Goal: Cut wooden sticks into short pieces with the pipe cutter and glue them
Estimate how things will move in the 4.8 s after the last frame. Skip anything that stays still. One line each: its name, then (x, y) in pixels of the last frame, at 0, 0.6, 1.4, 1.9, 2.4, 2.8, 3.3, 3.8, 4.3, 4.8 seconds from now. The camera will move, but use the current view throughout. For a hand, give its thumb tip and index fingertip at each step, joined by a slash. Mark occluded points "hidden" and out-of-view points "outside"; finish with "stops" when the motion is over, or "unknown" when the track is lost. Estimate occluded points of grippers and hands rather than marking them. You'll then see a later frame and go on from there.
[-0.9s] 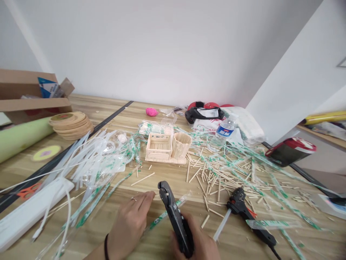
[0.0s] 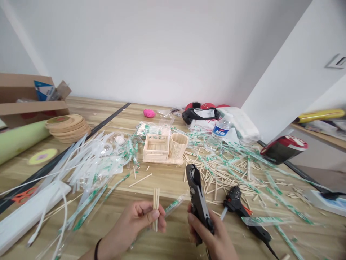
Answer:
black pipe cutter: (198, 201) (178, 214) (198, 206) (198, 211) (203, 214) (206, 227) (188, 229) (187, 227) (186, 224) (185, 223)
small bundle of wooden sticks: (156, 209) (159, 213) (164, 230) (171, 241) stops
left hand: (163, 209)/(166, 217) (164, 212)/(168, 213) (171, 235)/(177, 246) (178, 250)/outside (180, 246)/outside (176, 238)/(185, 246) (172, 239)/(181, 246) (169, 237)/(174, 257) (172, 238)/(176, 258) (174, 239)/(176, 259)
right hand: (189, 210)/(188, 213) (167, 240)/(173, 215) (176, 242)/(183, 216) (177, 237)/(180, 221) (174, 237)/(180, 226) (175, 240)/(182, 228) (171, 242)/(177, 233) (170, 240)/(176, 231) (169, 239)/(175, 230) (170, 243)/(174, 231)

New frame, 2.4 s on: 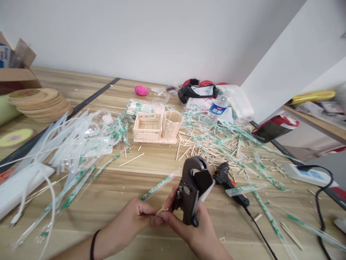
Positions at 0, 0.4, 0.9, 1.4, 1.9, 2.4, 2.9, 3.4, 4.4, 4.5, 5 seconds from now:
black pipe cutter: (192, 189) (195, 200) (176, 202) (176, 201) (175, 198) (174, 198) (178, 216) (194, 204) (201, 227) (203, 226) (202, 224)
small bundle of wooden sticks: (161, 212) (162, 212) (161, 211) (161, 210) (161, 210) (160, 212) (153, 218) (158, 214) (160, 214) stops
left hand: (168, 218)/(169, 233) (165, 211)/(173, 216) (162, 211)/(170, 216) (159, 210)/(162, 224) (161, 211)/(164, 226) (163, 212)/(164, 227) (162, 220)/(154, 239) (163, 215)/(167, 225) (163, 215)/(169, 225) (163, 215)/(170, 221) (162, 214)/(169, 221)
right hand: (163, 211)/(169, 201) (163, 213)/(171, 203) (159, 215)/(165, 206) (158, 213)/(165, 205) (158, 213)/(164, 204) (158, 216)/(162, 205) (205, 223)/(183, 207) (214, 213)/(197, 194) (252, 253)/(219, 217) (247, 250)/(220, 214) (247, 248)/(217, 214)

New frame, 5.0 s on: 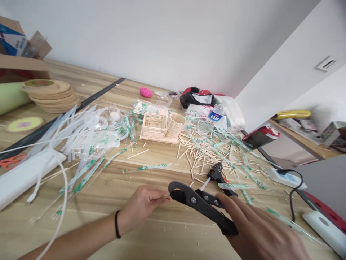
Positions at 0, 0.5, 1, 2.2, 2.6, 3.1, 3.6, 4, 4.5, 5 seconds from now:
black pipe cutter: (202, 204) (202, 201) (188, 208) (187, 210) (188, 210) (185, 202) (189, 210) (187, 212) (198, 186) (172, 199)
small bundle of wooden sticks: (167, 196) (168, 204) (166, 229) (168, 235) (169, 233) (168, 223) (170, 230) (169, 232) (164, 200) (163, 205)
left hand: (169, 197)/(173, 204) (172, 208)/(174, 214) (173, 232)/(175, 235) (177, 231)/(177, 239) (178, 230)/(176, 236) (176, 221)/(175, 229) (176, 232)/(176, 237) (177, 233)/(176, 238) (169, 194)/(171, 196) (169, 195)/(170, 196)
right hand: (236, 219)/(215, 196) (220, 209)/(208, 193) (206, 232)/(192, 210) (203, 240)/(196, 222) (206, 225)/(204, 221) (196, 216)/(202, 214) (201, 235)/(198, 226) (201, 237)/(197, 225) (188, 206)/(195, 206) (166, 221)/(172, 204)

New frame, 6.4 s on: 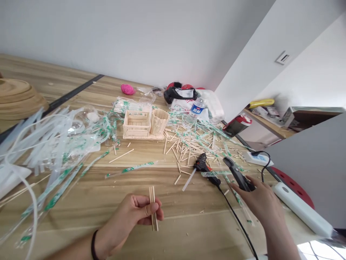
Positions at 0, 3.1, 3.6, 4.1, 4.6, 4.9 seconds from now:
small bundle of wooden sticks: (154, 208) hidden hidden (153, 202) (140, 183) (140, 182)
single short wooden stick: hidden hidden hidden (199, 156) (162, 170) (153, 182)
right hand: (231, 180)/(245, 176) (212, 148)/(211, 145) (212, 154)/(212, 150) (200, 161)/(199, 160) (158, 180)/(159, 181) (151, 190)/(151, 189)

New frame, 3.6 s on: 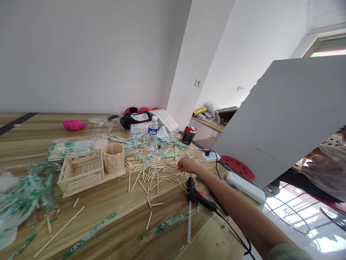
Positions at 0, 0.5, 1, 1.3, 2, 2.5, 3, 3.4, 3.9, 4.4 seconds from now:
single short wooden stick: hidden (165, 181) (124, 226) (113, 253) (111, 258) hidden hidden hidden hidden hidden
right hand: (179, 170)/(178, 166) (166, 187)/(166, 186) (117, 249)/(122, 245) outside outside outside outside outside outside (177, 207)/(175, 193)

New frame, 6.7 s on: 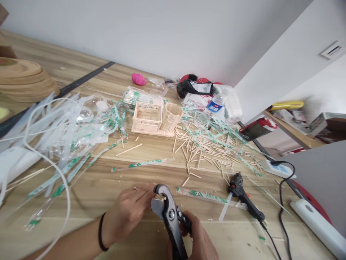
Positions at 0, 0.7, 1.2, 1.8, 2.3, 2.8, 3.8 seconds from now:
black pipe cutter: hidden hidden (170, 214) (166, 205) (167, 198) (166, 189) (175, 179)
small bundle of wooden sticks: (159, 196) (159, 194) (158, 192) (155, 185) (154, 180) (153, 181) (150, 183)
left hand: (144, 196)/(160, 195) (151, 198)/(161, 194) (147, 195)/(160, 197) (146, 188)/(155, 195) (148, 184)/(153, 194) (148, 182)/(154, 190) (155, 178)/(156, 177)

